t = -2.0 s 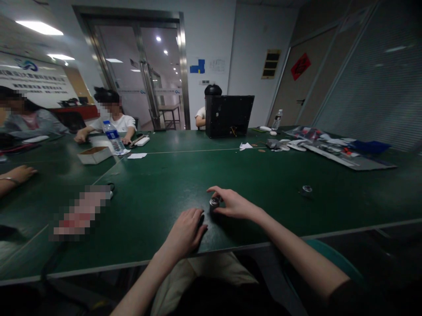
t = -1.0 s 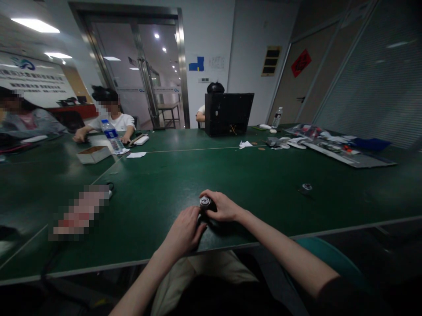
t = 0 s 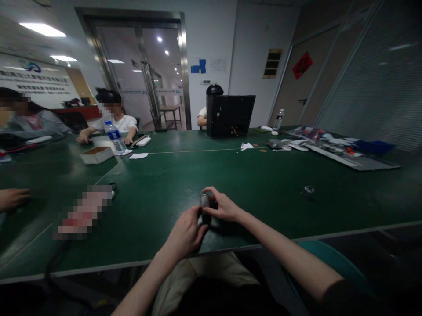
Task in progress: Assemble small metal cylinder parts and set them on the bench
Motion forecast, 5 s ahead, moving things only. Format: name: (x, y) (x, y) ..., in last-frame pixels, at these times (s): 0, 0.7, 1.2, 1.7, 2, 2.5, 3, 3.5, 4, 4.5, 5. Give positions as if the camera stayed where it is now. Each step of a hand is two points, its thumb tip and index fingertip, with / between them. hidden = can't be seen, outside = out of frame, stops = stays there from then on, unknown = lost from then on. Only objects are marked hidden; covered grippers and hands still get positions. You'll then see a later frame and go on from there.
large metal cylinder: (206, 201) (204, 207) (203, 205) (200, 207) (200, 208) stops
left hand: (205, 226)/(204, 210) (200, 221)/(202, 202) (199, 216)/(200, 199) (200, 216)/(196, 200) (199, 216)/(196, 203) (197, 218)/(199, 203) stops
right hand: (204, 212)/(202, 194) (204, 224)/(199, 197) (203, 212)/(198, 199) (204, 218)/(200, 195) (204, 219)/(198, 200) (203, 212)/(201, 201) (202, 206)/(200, 206) stops

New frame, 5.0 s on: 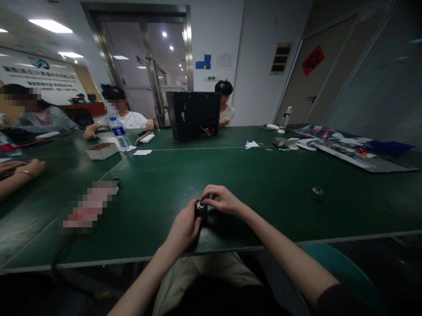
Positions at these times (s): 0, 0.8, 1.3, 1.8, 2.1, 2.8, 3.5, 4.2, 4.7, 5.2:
left hand: (199, 218)/(201, 203) (199, 218)/(201, 204) (199, 217)/(201, 203) (200, 217)/(203, 209) (203, 215)/(205, 207) (200, 207)/(204, 198) (203, 211)/(201, 203) (198, 205)/(204, 201) (200, 215)/(200, 205) (201, 217)/(203, 206)
right hand: (203, 202)/(201, 202) (203, 203)/(201, 203) (203, 204)/(201, 203) (203, 204)/(202, 204) (204, 199)/(202, 199) (203, 220)/(195, 194) (205, 216)/(196, 196) (204, 218)/(196, 195) (201, 213)/(197, 204) (201, 206)/(200, 206)

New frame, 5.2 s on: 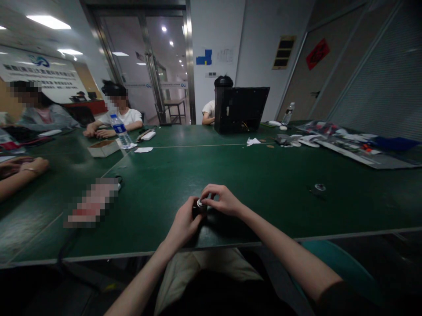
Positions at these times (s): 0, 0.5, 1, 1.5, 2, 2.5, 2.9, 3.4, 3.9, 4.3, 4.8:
large metal cylinder: (200, 206) (201, 205) (201, 206) (201, 205) (201, 205) (202, 204) (202, 204) (204, 203) (303, 190) (366, 215) (366, 216)
left hand: (202, 213)/(204, 203) (201, 213)/(205, 201) (199, 213)/(204, 199) (200, 211)/(203, 201) (201, 211)/(203, 201) (201, 212)/(204, 202) (201, 211)/(204, 202) (200, 213)/(201, 198) (202, 213)/(196, 194) (202, 214)/(197, 196) (205, 216)/(203, 207)
right hand: (202, 202)/(201, 202) (202, 200)/(201, 201) (203, 199)/(201, 200) (204, 198)/(200, 200) (204, 197)/(200, 199) (206, 193)/(204, 194) (214, 203)/(211, 204) (206, 212)/(201, 198) (295, 193)/(300, 187) (354, 215)/(375, 213) (245, 204)/(243, 196)

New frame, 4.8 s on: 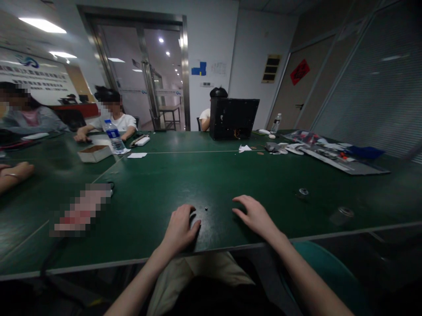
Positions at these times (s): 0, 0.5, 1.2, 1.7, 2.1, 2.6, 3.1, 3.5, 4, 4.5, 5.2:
small metal cylinder part: (302, 194) (302, 194) (302, 194) (302, 194) (302, 194) (302, 194) (302, 194) (302, 194) (260, 198) (204, 202) (198, 210)
tiny dark insert: (206, 209) (206, 209) (235, 197) (346, 206) (346, 206) (344, 207) hidden hidden hidden hidden hidden
right hand: (236, 208)/(234, 200) (213, 208)/(212, 206) (241, 198)/(237, 198) (349, 212)/(348, 208) (348, 213)/(347, 208) (345, 213)/(345, 209) (342, 209)/(344, 208) (325, 199)/(330, 196) (279, 192)/(278, 189) (207, 209)/(199, 201) (199, 221)/(191, 201)

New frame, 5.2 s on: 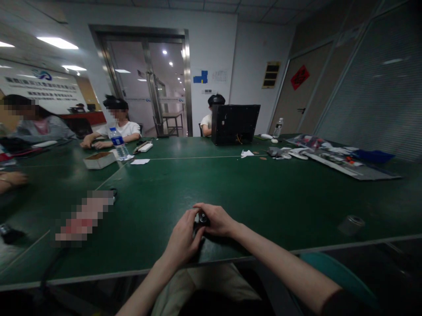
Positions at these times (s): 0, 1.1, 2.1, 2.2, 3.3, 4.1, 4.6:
right hand: (201, 229)/(193, 208) (204, 229)/(194, 205) (204, 220)/(203, 217) (203, 221)/(203, 217) (203, 213)/(203, 212) (204, 215)/(202, 213) (202, 219)/(200, 215)

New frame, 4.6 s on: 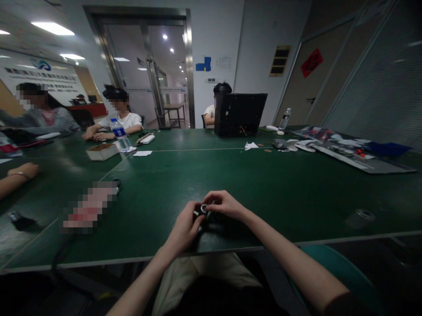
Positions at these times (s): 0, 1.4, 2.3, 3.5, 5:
left hand: (202, 215)/(205, 209) (203, 214)/(205, 208) (202, 207)/(202, 202) (205, 213)/(203, 201) (199, 212)/(199, 205)
right hand: (205, 210)/(203, 206) (204, 206)/(203, 204) (206, 217)/(201, 196) (209, 216)/(201, 197) (204, 216)/(198, 205)

